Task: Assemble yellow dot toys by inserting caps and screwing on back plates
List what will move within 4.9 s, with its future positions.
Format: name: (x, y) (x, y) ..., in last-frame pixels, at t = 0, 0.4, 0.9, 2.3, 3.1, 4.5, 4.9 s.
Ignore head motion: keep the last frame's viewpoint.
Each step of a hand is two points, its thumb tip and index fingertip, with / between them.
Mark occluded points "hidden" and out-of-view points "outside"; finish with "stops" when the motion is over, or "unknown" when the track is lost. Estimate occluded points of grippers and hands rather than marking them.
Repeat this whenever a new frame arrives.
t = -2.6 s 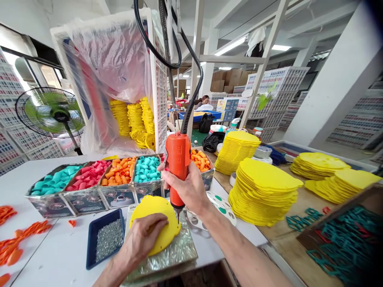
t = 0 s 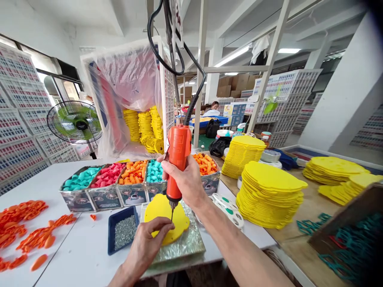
orange electric screwdriver: (177, 161) (178, 162) (175, 165) (169, 173) (168, 179) (169, 179) (164, 165)
left hand: (172, 226)/(175, 229) (172, 226)/(172, 226) (173, 227)/(173, 225) (158, 216)/(163, 215) (158, 217)/(163, 217) (156, 215)/(160, 215) (154, 225)/(155, 228)
right hand: (162, 162)/(166, 153) (163, 164)/(167, 155) (160, 167)/(164, 157) (154, 177)/(157, 168) (153, 187)/(157, 178) (155, 186)/(159, 175) (147, 168)/(154, 159)

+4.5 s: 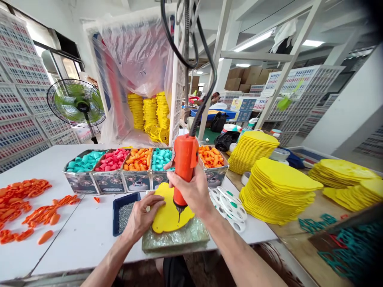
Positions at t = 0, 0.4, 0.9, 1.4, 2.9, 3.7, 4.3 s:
orange electric screwdriver: (184, 167) (181, 152) (169, 155) (171, 157) (170, 159) (168, 160) (159, 172)
left hand: (162, 203)/(166, 202) (161, 212)/(161, 215) (164, 219)/(163, 221) (163, 218)/(166, 218) (165, 224)/(162, 222) (150, 207)/(155, 201) (164, 214)/(165, 203)
right hand: (168, 174)/(173, 162) (164, 153)/(170, 144) (152, 158)/(157, 150) (154, 159)/(159, 150) (154, 161)/(158, 153) (153, 163)/(158, 155) (141, 179)/(147, 168)

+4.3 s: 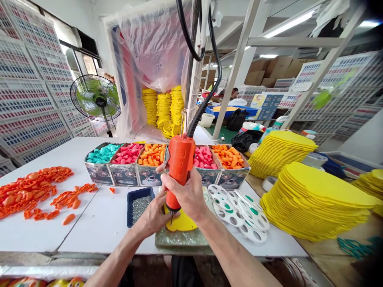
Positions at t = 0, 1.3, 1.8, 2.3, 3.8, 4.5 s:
orange electric screwdriver: (179, 169) (177, 174) (202, 156) (209, 159) (190, 158) (189, 158)
right hand: (160, 175)/(165, 164) (158, 184)/(163, 173) (184, 159)/(188, 150) (191, 162)/(194, 154) (173, 160)/(177, 151) (172, 161)/(177, 151)

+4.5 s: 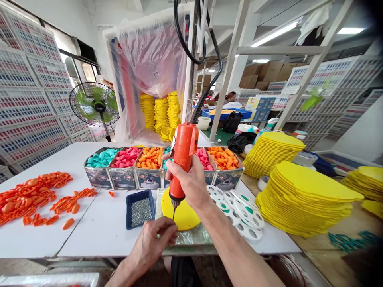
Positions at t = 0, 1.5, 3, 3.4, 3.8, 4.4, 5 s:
left hand: (176, 226)/(178, 234) (174, 222)/(176, 229) (175, 222)/(176, 227) stops

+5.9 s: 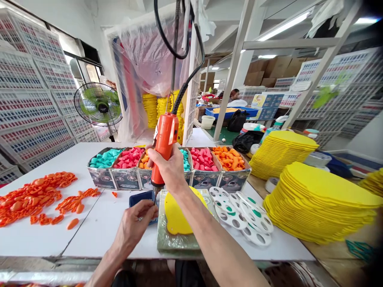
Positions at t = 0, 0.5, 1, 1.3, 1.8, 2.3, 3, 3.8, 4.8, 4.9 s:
orange electric screwdriver: (164, 148) (163, 148) (172, 146) (173, 148) (174, 149) (172, 151) (172, 154) (169, 158) (203, 152) (204, 154)
left hand: (156, 208)/(157, 209) (159, 207)/(158, 206) (165, 209)/(163, 206) (166, 207)/(167, 206) (168, 219)/(173, 221) (184, 229)/(190, 232) (186, 226)/(191, 231) (187, 226)/(195, 228) (156, 206)/(159, 205) (171, 217)/(169, 203)
right hand: (149, 150)/(155, 145) (148, 149)/(155, 144) (158, 146)/(162, 143) (158, 147)/(163, 144) (160, 149)/(164, 145) (159, 151)/(163, 148) (160, 156)/(163, 152) (156, 163)/(160, 157) (187, 155)/(189, 150) (188, 155)/(191, 150)

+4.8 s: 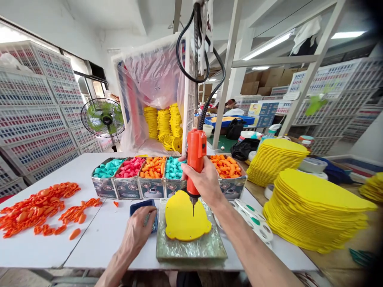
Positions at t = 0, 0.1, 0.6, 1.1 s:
orange electric screwdriver: (195, 161) (197, 162) (203, 164) (199, 159)
yellow dot toy with back plate: (187, 216) (187, 216) (185, 211) (169, 199)
left hand: (156, 214)/(159, 212) (170, 225)/(169, 210) (184, 234)/(179, 208) (163, 214)/(163, 207)
right hand: (181, 164)/(184, 159) (183, 164)/(185, 159) (189, 166)/(191, 161) (185, 161)/(186, 153)

